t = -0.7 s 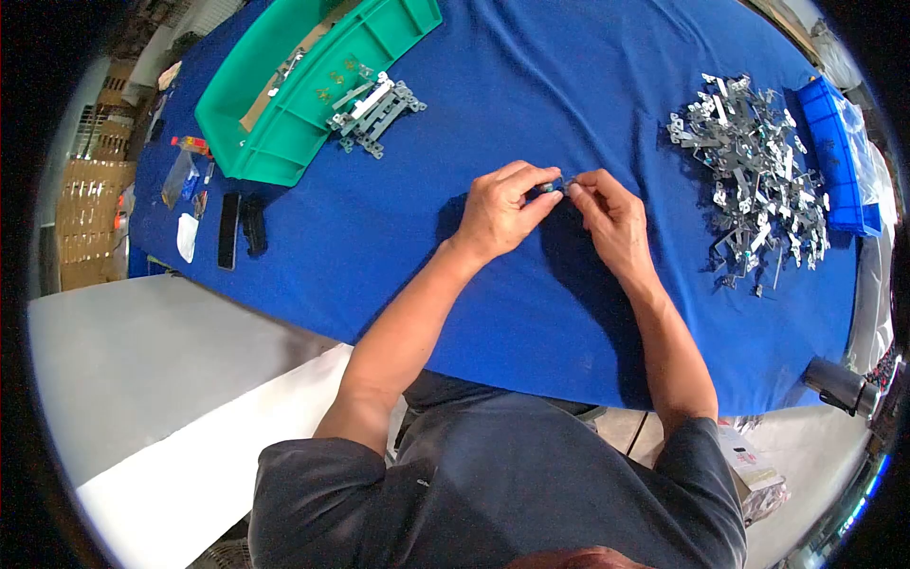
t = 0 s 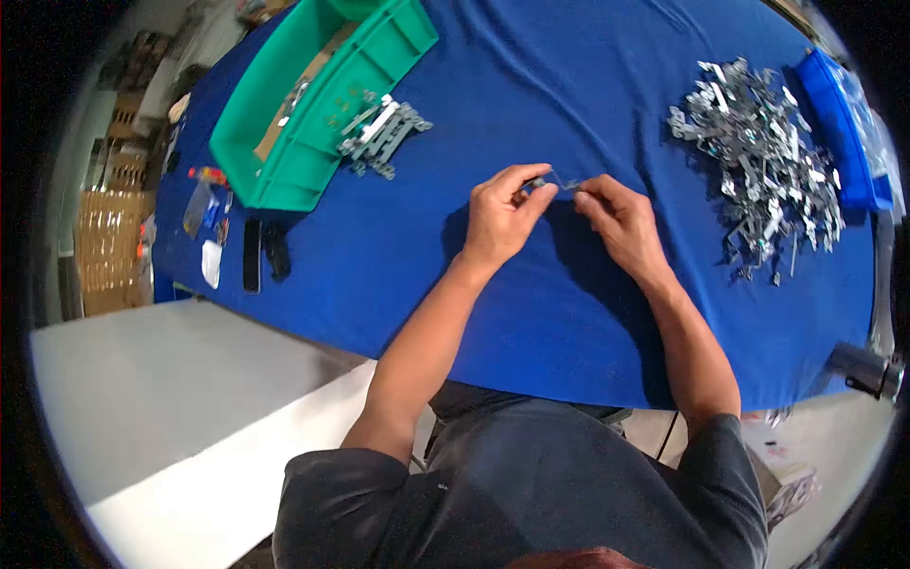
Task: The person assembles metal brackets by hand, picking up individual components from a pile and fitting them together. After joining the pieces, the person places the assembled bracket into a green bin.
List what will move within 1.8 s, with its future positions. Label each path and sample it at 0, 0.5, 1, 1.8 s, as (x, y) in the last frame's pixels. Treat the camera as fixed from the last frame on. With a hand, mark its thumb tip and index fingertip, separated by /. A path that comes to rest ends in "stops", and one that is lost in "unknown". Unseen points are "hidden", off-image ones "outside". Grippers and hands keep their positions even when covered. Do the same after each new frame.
small metal bracket: (557, 182) (560, 185) (572, 200) hidden
left hand: (550, 187)/(547, 169) (555, 194)/(551, 171) (565, 207)/(564, 186) (389, 148)/(365, 95)
right hand: (580, 197)/(581, 196) (580, 198)/(583, 198) (592, 183)/(591, 176) (592, 185)/(592, 186)

